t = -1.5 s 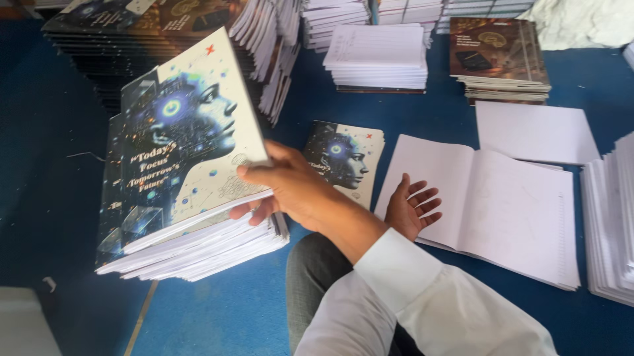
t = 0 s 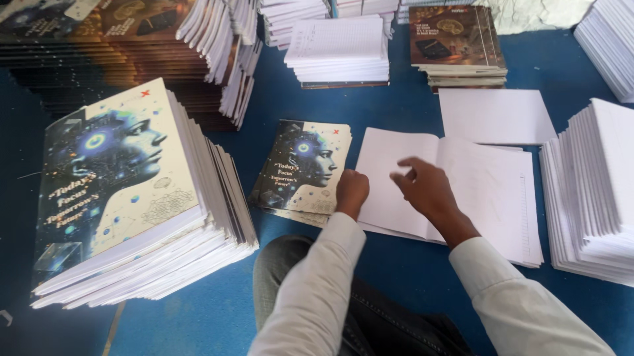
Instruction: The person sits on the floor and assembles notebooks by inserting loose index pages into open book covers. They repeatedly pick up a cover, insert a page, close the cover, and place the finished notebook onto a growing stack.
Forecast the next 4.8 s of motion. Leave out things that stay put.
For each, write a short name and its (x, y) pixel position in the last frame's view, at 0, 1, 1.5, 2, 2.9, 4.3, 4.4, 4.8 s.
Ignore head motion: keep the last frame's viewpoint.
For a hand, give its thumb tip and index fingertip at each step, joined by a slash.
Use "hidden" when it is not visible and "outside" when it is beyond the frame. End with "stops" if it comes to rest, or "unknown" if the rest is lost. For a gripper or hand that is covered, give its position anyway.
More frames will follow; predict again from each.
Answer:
bundle of ruled pages: (622, 163) (622, 163) (622, 163) (622, 163) (622, 163) (622, 163) (622, 163) outside
left hand: (359, 174)/(358, 178) (379, 181)/(376, 185) (390, 181)/(390, 184) (387, 187)/(385, 185) (390, 166)/(370, 168) (375, 178)/(379, 181) (376, 177)/(380, 180) (376, 175)/(384, 176)
right hand: (393, 177)/(401, 167) (383, 218)/(389, 207) (396, 209)/(401, 205) (409, 196)/(410, 201) (424, 193)/(411, 206) (585, 181)/(622, 167) (588, 185)/(618, 178) (583, 180)/(607, 189)

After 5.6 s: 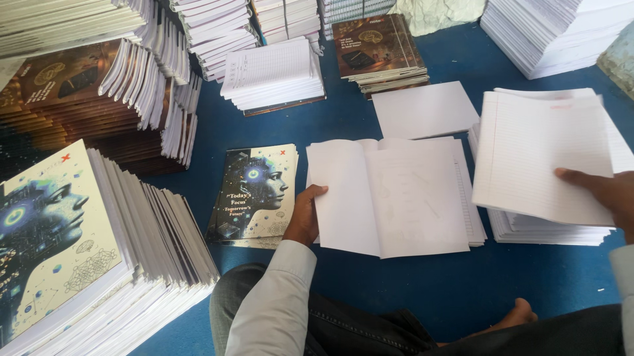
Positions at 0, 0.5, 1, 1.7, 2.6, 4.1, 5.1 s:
folded white index sheet: (374, 201) (379, 201) (380, 194) (396, 194) (385, 194) (389, 194) (383, 198)
bundle of ruled pages: (545, 156) (486, 144) (427, 185) (428, 167) (417, 170) (390, 191) hidden
left hand: (324, 188)/(332, 185) (329, 188)/(337, 183) (335, 182)/(371, 192) (348, 184)/(353, 183) (335, 177)/(348, 177) (348, 178)/(356, 179) (345, 179)/(352, 182)
right hand: (558, 174)/(583, 187) (520, 165)/(526, 156) (440, 199)/(446, 188) (432, 199)/(430, 184) (427, 207)/(421, 191) (439, 185)/(418, 194) (411, 212)/(412, 206)

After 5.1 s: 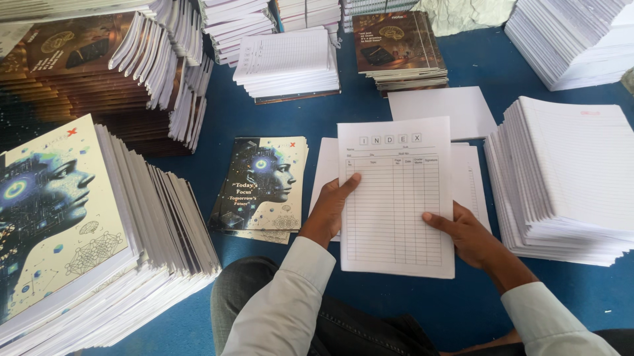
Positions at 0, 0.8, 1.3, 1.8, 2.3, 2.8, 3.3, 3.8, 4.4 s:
folded white index sheet: (396, 198) (410, 200) (409, 201) (411, 200) (457, 179) (426, 200) (423, 201) (460, 188) hidden
blue AI face notebook cover: (260, 184) (260, 183) (259, 180) (289, 163) (332, 182) (367, 191) (365, 187) (396, 185) (409, 188)
left hand: (359, 177)/(365, 180) (295, 206)/(284, 194) (289, 191)/(289, 194) (295, 176)/(294, 176) (349, 181)/(337, 198) (395, 200)/(381, 206) (361, 196)/(322, 181) (352, 176)/(350, 169) (351, 174)/(360, 168)
right hand: (425, 215)/(424, 208) (436, 213)/(435, 207) (435, 214)/(434, 209) (436, 212)/(437, 204) (484, 194)/(482, 187) (435, 211)/(434, 205) (432, 212)/(431, 205) (444, 206)/(435, 197) (442, 212)/(433, 197)

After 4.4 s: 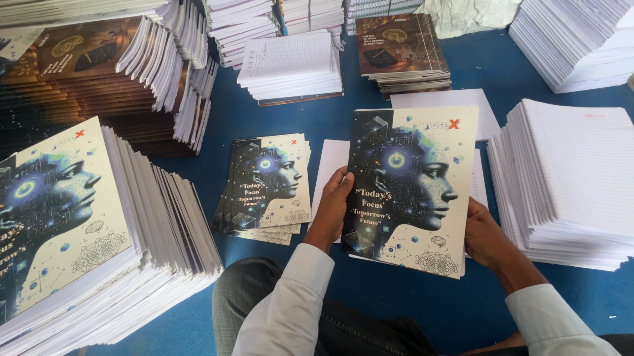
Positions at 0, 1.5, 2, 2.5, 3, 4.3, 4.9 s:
blue AI face notebook cover: (410, 189) (405, 187) (383, 172) (340, 140) (55, 203) (31, 233) (31, 233)
left hand: (352, 174)/(362, 169) (357, 176)/(365, 182) (335, 170)/(345, 172) (298, 183)/(325, 172) (322, 177)/(340, 183) (333, 171)/(337, 177) (316, 197)/(315, 199)
right hand: (443, 214)/(435, 199) (442, 197)/(441, 185) (424, 216)/(423, 206) (400, 180)/(386, 163) (142, 225)/(137, 191) (107, 232)/(159, 202) (348, 209)/(354, 192)

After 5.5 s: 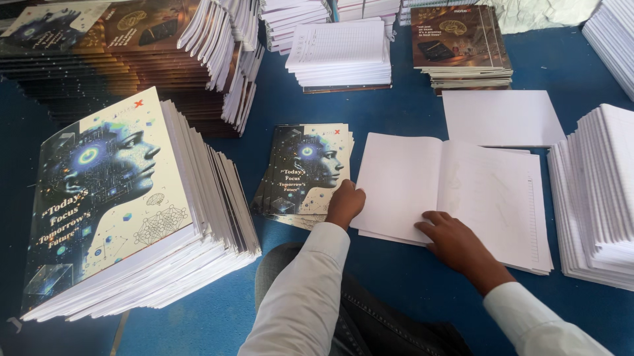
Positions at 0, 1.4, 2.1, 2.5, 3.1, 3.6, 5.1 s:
folded white index sheet: (441, 194) (444, 194) (444, 197) (442, 196) (436, 200) (426, 202) (420, 197)
bundle of ruled pages: (624, 173) (624, 173) (624, 173) (624, 173) (624, 173) outside outside
left hand: (360, 190)/(351, 186) (360, 180)/(358, 188) (368, 169)/(368, 192) (378, 181)/(373, 190) (370, 179)/(372, 183) (371, 179)/(375, 176) (378, 169)/(382, 172)
right hand: (430, 245)/(419, 224) (404, 234)/(410, 237) (402, 228)/(414, 234) (400, 233)/(415, 233) (575, 186)/(621, 170) (607, 204)/outside outside

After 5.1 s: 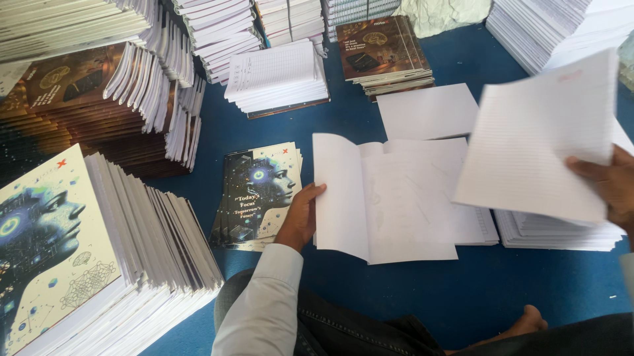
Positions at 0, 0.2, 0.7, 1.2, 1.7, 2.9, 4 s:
folded white index sheet: (369, 204) (367, 203) (376, 198) (397, 205) (390, 196) (388, 193) (381, 197)
bundle of ruled pages: (542, 138) (470, 153) (413, 189) (412, 171) (392, 188) (388, 191) hidden
left hand: (323, 184)/(330, 184) (324, 182)/(333, 184) (336, 178)/(363, 185) (349, 193)/(354, 195) (337, 183)/(349, 184) (349, 187)/(356, 188) (348, 184)/(352, 185)
right hand: (565, 160)/(567, 148) (495, 171)/(506, 165) (432, 203)/(438, 190) (429, 206)/(429, 188) (420, 210)/(419, 188) (419, 214)/(416, 190) (409, 212)/(408, 203)

